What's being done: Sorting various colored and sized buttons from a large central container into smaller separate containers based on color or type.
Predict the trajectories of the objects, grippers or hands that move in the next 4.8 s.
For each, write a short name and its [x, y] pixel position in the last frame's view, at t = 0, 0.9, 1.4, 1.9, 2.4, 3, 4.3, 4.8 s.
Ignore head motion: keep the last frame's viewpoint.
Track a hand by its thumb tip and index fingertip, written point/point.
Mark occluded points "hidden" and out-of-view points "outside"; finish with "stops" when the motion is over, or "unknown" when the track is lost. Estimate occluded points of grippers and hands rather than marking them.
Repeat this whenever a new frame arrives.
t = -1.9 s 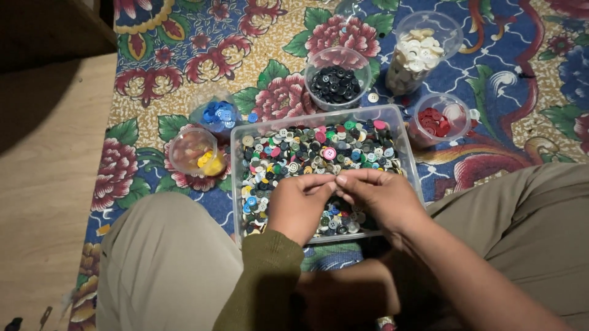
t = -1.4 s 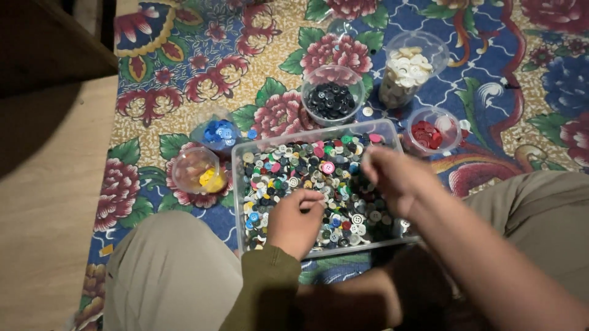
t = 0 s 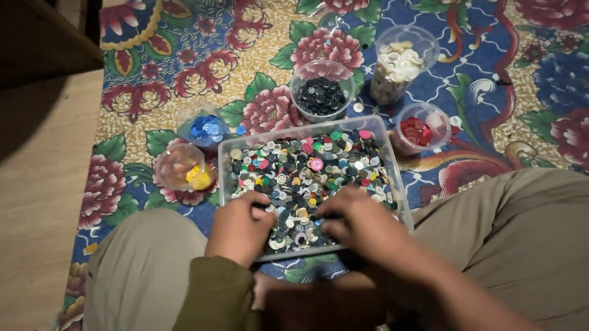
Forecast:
small white button: hidden hidden [312, 221] [310, 220] [332, 226] [326, 227] [322, 209] [317, 204]
left hand: [271, 218]/[268, 208] [262, 222]/[264, 211] [263, 218]/[265, 218] [254, 218]/[261, 214] [260, 209]/[262, 204] [268, 207]/[275, 202] [268, 210]/[267, 206] [306, 210]/[311, 204]
right hand: [328, 228]/[321, 216] [295, 229]/[295, 221] [317, 225]/[312, 207] [311, 226]/[307, 216] [337, 232]/[328, 226] [333, 233]/[326, 224] [323, 217]/[321, 210] [318, 213]/[314, 200]

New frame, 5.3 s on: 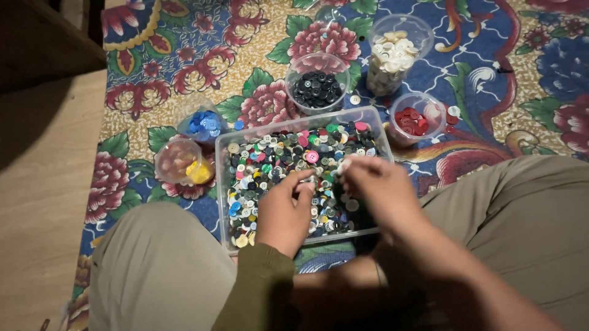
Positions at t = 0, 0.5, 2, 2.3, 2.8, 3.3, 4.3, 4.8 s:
left hand: [307, 187]/[309, 174] [307, 199]/[307, 183] [267, 205]/[283, 193] [285, 232]/[294, 231] [268, 213]/[275, 207] [257, 244]/[264, 230] [309, 217]/[310, 209] [296, 224]/[283, 201]
right hand: [345, 167]/[344, 161] [414, 88]/[420, 74] [359, 227]/[326, 209] [361, 225]/[334, 221] [374, 208]/[326, 191] [364, 221]/[348, 216] [323, 219]/[316, 212] [321, 167]/[325, 177]

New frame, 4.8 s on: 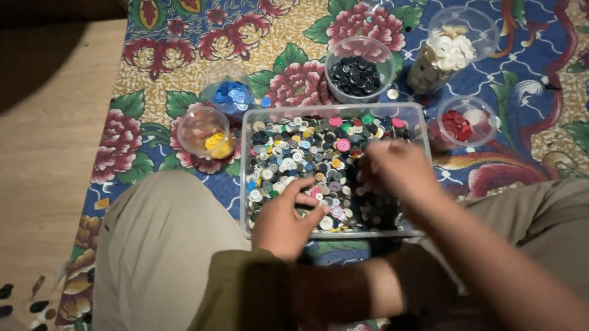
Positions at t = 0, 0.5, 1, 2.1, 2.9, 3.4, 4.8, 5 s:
left hand: [326, 211]/[311, 184] [310, 196]/[309, 189] [270, 151]/[268, 148] [327, 191]/[333, 188] [324, 197]/[328, 184] [336, 229]/[332, 224] [312, 209]/[310, 174] [308, 213]/[309, 190]
right hand: [359, 154]/[359, 166] [353, 156]/[347, 156] [360, 210]/[347, 204] [337, 198]/[333, 191] [379, 115]/[382, 107] [340, 185]/[334, 162] [350, 194]/[358, 169] [363, 189]/[361, 173]

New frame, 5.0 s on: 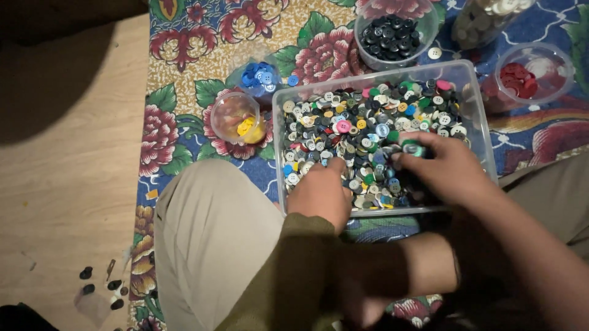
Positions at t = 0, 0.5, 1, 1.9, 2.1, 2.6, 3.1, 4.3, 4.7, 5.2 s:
black button: hidden hidden hidden [426, 146] [420, 153] [403, 158] hidden hidden hidden hidden
black button: hidden hidden hidden hidden hidden hidden hidden hidden [408, 168] [395, 162]
left hand: [340, 193]/[340, 169] [338, 174]/[340, 149] [360, 189]/[369, 172] [405, 178]/[410, 178] [403, 173]/[408, 169] [394, 163]/[397, 158] [368, 163]/[362, 161] [405, 183]/[407, 172] [401, 178]/[395, 170] [383, 169]/[391, 162]
right hand: [399, 162]/[396, 145] [386, 143]/[381, 129] [415, 150]/[412, 148] [439, 149]/[430, 150] [434, 160]/[427, 160] [415, 166]/[405, 167] [429, 50]/[440, 39] [425, 178]/[425, 168] [421, 178]/[412, 162] [406, 170]/[402, 158]

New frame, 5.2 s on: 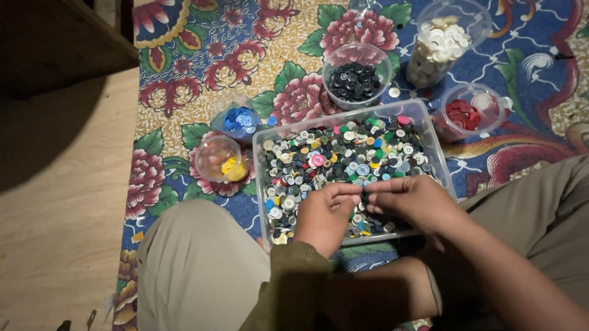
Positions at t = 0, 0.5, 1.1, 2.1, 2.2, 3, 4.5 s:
left hand: [353, 200]/[360, 193] [347, 200]/[346, 191] [330, 221]/[336, 207] [335, 227]/[321, 201] [329, 227]/[326, 205] [319, 236]/[319, 218] [346, 226]/[341, 210]
right hand: [373, 200]/[369, 189] [381, 148]/[377, 123] [331, 187]/[324, 150] [335, 179]/[330, 162] [347, 191]/[335, 182] [399, 219]/[392, 216] [394, 181]/[386, 179]

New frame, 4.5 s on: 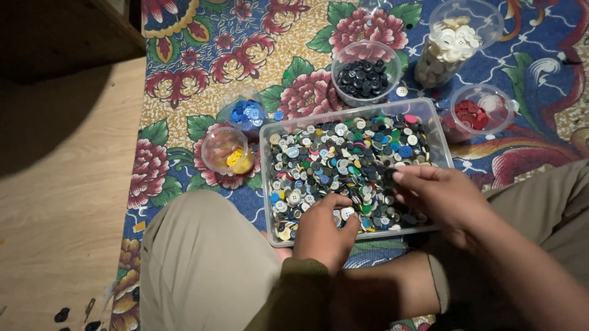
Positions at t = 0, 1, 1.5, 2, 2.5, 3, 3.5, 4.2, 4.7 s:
left hand: [352, 221]/[347, 205] [353, 224]/[346, 214] [317, 180]/[313, 173] [354, 171]/[325, 140] [368, 203]/[358, 189] [350, 187]/[338, 162] [317, 166]/[311, 145] [392, 209]/[373, 182] [343, 229]/[345, 210]
right hand: [402, 178]/[394, 176] [339, 166]/[334, 155] [375, 191]/[367, 174] [383, 192]/[373, 166] [377, 188]/[362, 174] [399, 176]/[380, 165] [405, 198]/[386, 173] [418, 196]/[387, 176] [400, 217]/[369, 210]

